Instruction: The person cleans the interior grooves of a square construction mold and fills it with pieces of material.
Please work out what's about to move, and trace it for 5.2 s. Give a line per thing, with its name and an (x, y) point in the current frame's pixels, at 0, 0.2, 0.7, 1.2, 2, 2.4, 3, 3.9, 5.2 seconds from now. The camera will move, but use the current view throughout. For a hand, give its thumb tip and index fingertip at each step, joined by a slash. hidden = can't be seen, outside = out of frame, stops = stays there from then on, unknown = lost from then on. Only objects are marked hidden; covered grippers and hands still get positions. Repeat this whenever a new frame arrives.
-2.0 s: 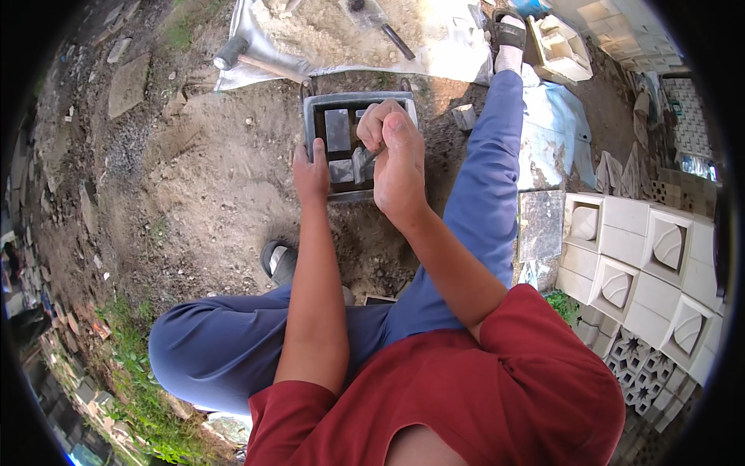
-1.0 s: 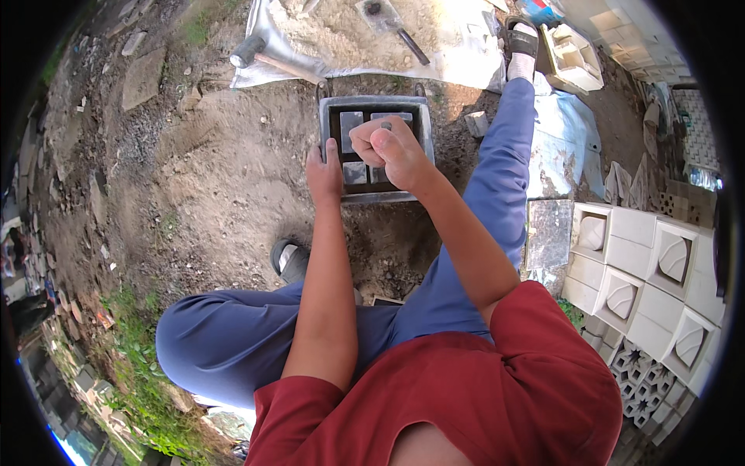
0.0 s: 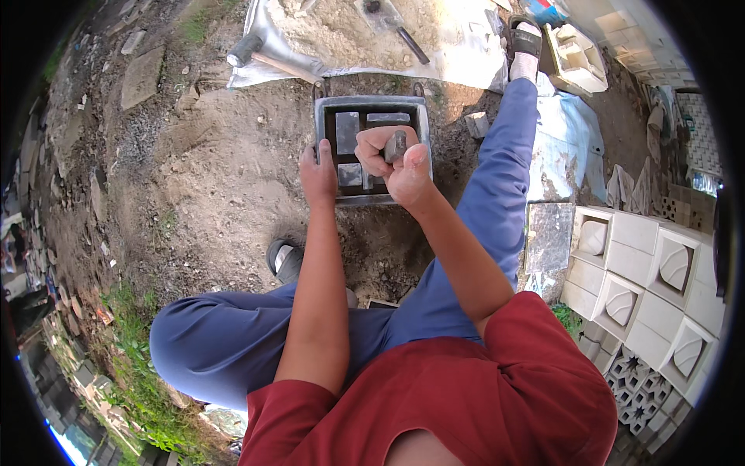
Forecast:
flat metal scraper with a long handle: (395, 148) (385, 150) (382, 155) (378, 149) (386, 165) (376, 155) (423, 144) (504, 131) (552, 169)
left hand: (323, 141)/(320, 148) (323, 141)/(322, 148) (317, 142)/(319, 150) (318, 142)/(319, 148) (323, 141)/(322, 148) (321, 141)/(318, 147) (320, 140)/(317, 146) (338, 149)/(314, 135) (394, 142)/(379, 154)
right hand: (411, 141)/(391, 164) (388, 147)/(381, 169) (388, 142)/(384, 166) (389, 131)/(384, 159) (391, 158)/(385, 175) (387, 136)/(382, 162) (380, 135)/(381, 159) (606, 139)/(544, 141) (607, 177)/(563, 180)

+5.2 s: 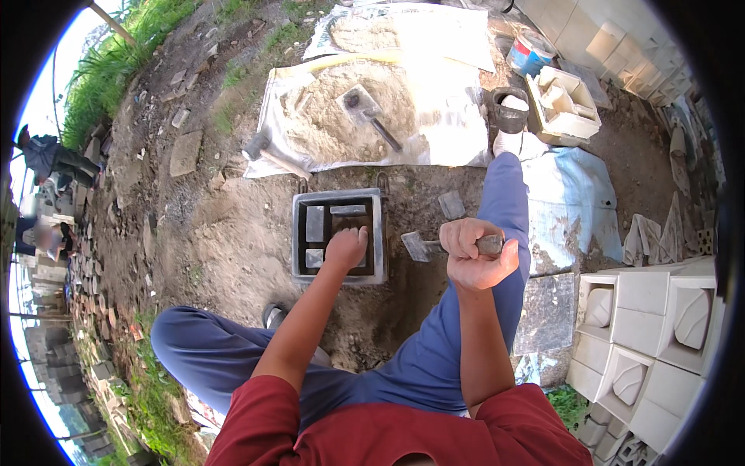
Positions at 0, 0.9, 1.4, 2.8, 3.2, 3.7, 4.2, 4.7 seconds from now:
flat metal scraper with a long handle: (448, 246) (386, 259) (304, 225) (307, 220) (311, 220) (304, 217) (299, 232) (307, 233)
left hand: (368, 230)/(360, 240) (355, 261)/(350, 243) (310, 233)/(302, 228) (316, 234)/(306, 240) stops
right hand: (523, 242)/(478, 256) (474, 262)/(427, 260) (323, 178)/(329, 205) (297, 178)/(320, 203) (302, 178)/(323, 203) (298, 183)/(319, 208) (296, 201)/(318, 220) (295, 194)/(318, 217)

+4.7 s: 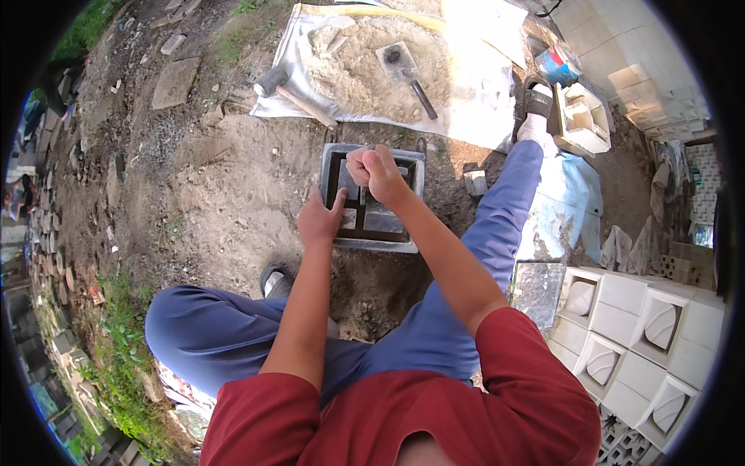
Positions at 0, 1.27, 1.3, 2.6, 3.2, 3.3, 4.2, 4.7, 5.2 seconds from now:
flat metal scraper with a long handle: (363, 192) (361, 168) (361, 167) (361, 167) (360, 170) (365, 179) (364, 181) (334, 191) (329, 191)
left hand: (342, 192)/(318, 200) (343, 193)/(320, 199) (342, 194)/(320, 200) (341, 192)/(317, 200) (339, 192)/(316, 197) (343, 191)/(320, 197) (309, 201)/(316, 211) (297, 207)/(307, 215) (300, 208)/(309, 217)
right hand: (362, 144)/(372, 175) (362, 124)/(368, 155) (362, 120)/(368, 153) (361, 122)/(368, 155) (375, 117)/(374, 152) (379, 132)/(379, 162) (387, 158)/(386, 183) (345, 174)/(365, 185) (359, 158)/(372, 179)

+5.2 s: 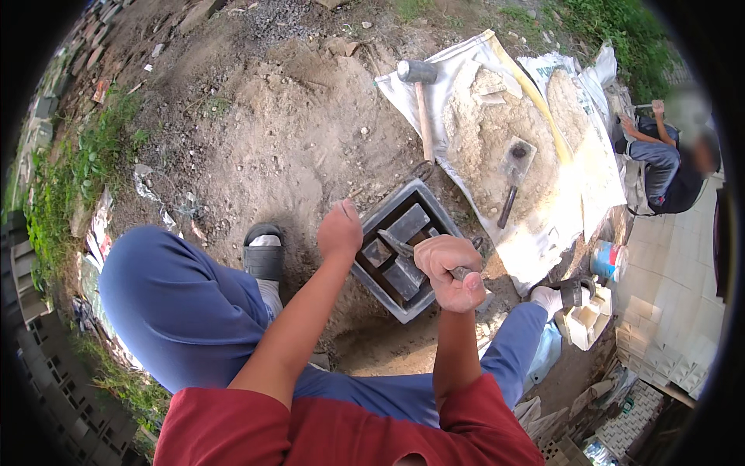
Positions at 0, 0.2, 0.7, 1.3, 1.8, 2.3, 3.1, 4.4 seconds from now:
flat metal scraper with a long handle: (419, 256) (423, 250) (425, 268) (412, 260) (449, 261) (430, 244) (425, 228) (401, 242)
left hand: (350, 202)/(348, 213) (352, 201)/(351, 216) (357, 198)/(352, 220) (357, 198)/(355, 220) (352, 195)/(357, 217) (332, 189)/(358, 205) (342, 191)/(359, 211) (336, 191)/(357, 211)
right hand: (480, 276)/(454, 274) (476, 271)/(450, 269) (457, 300)/(442, 289) (449, 290)/(435, 282) (547, 287)/(494, 287) (526, 239)/(483, 253) (512, 203)/(469, 214) (412, 207)/(400, 242)

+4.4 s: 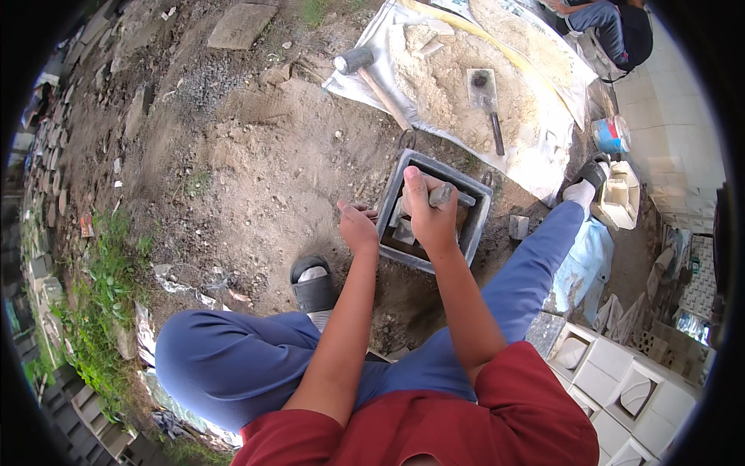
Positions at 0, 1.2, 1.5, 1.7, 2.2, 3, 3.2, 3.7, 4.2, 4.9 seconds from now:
flat metal scraper with a long handle: (419, 210) (429, 218) (431, 217) (432, 196) (438, 175) (431, 153) (430, 152) (436, 173) (442, 178) (428, 178)
left hand: (341, 198)/(368, 207) (326, 209)/(357, 203) (337, 198)/(364, 209) (347, 195)/(357, 212) (373, 190)/(372, 208) stops
right hand: (413, 174)/(418, 210) (413, 184)/(411, 220) (420, 181)/(417, 216) (432, 163)/(427, 201) (438, 135)/(436, 171) (428, 125)/(424, 153) (416, 124)/(419, 154) (419, 135)/(422, 167) (421, 147)/(420, 176) (410, 150)/(412, 179)

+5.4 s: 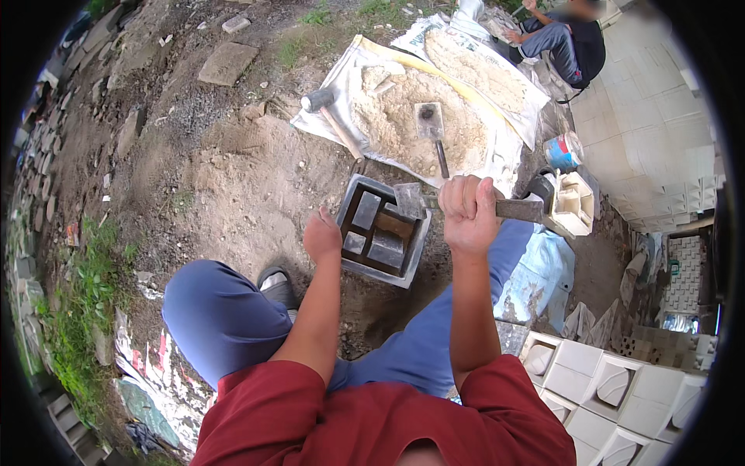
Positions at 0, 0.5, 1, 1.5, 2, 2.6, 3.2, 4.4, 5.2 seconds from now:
flat metal scraper with a long handle: (463, 205) (506, 304) (514, 361) (486, 242) (430, 155) (399, 165) (397, 170) (405, 185) (406, 185)
left hand: (325, 209)/(323, 221) (364, 248)/(350, 217) (366, 240)/(349, 211) (359, 221)/(334, 215) (364, 218)/(332, 216) (370, 221)/(337, 222) (370, 219)/(340, 222) (368, 220)/(339, 214) (370, 218)/(340, 216)
right hand: (488, 181)/(472, 217) (528, 273)/(511, 302) (578, 354)/(535, 354) (570, 207)/(501, 217) (471, 148)/(433, 166) (384, 154)/(398, 173) (388, 152)/(402, 175) (388, 179)/(397, 192) (387, 177)/(395, 188)

